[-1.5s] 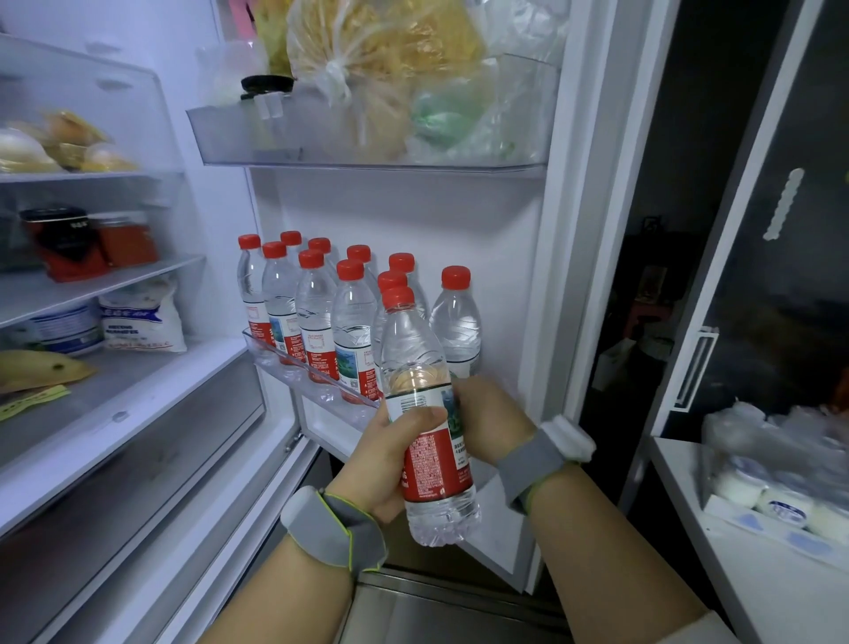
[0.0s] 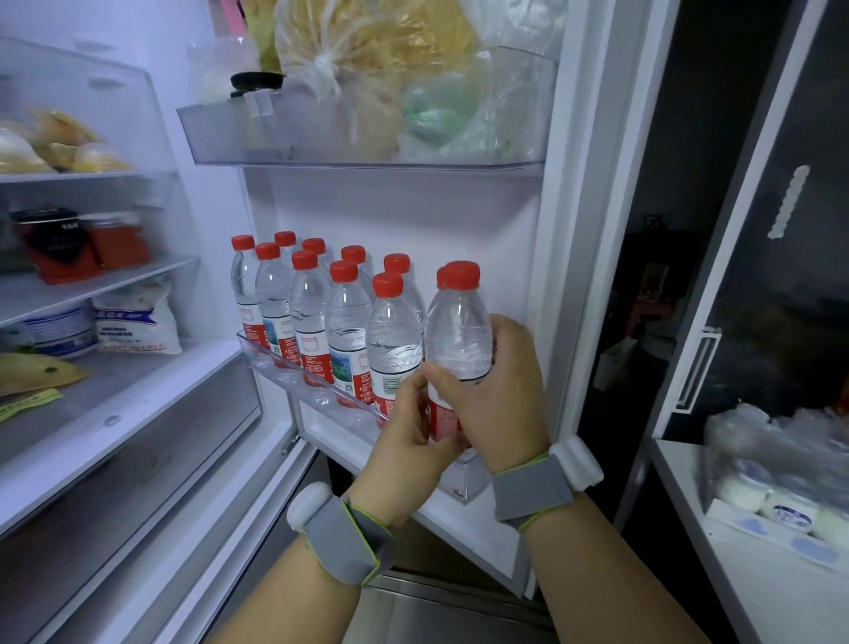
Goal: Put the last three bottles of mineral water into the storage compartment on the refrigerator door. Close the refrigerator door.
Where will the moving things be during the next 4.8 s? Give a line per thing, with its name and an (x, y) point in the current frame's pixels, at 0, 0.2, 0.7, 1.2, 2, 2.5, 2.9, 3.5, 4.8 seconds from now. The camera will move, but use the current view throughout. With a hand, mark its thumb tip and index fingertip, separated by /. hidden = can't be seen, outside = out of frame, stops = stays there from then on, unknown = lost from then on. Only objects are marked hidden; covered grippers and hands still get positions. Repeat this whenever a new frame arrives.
clear water bottle with red cap and red label: (459, 365) (458, 374) (456, 380) (455, 385) (321, 454) hidden hidden hidden hidden
grey refrigerator door: (427, 242) (427, 242) (427, 242) (427, 243) (382, 291) (104, 289) (10, 268) (14, 259) (14, 240)
left hand: (468, 440)/(445, 378) (463, 441)/(449, 389) (465, 431)/(432, 355) (469, 426)/(437, 349) (360, 438)/(319, 362) outside outside outside outside
right hand: (426, 363)/(472, 320) (426, 372)/(475, 332) (424, 383)/(472, 350) (542, 322)/(577, 291) (448, 397)/(507, 324) outside outside outside outside

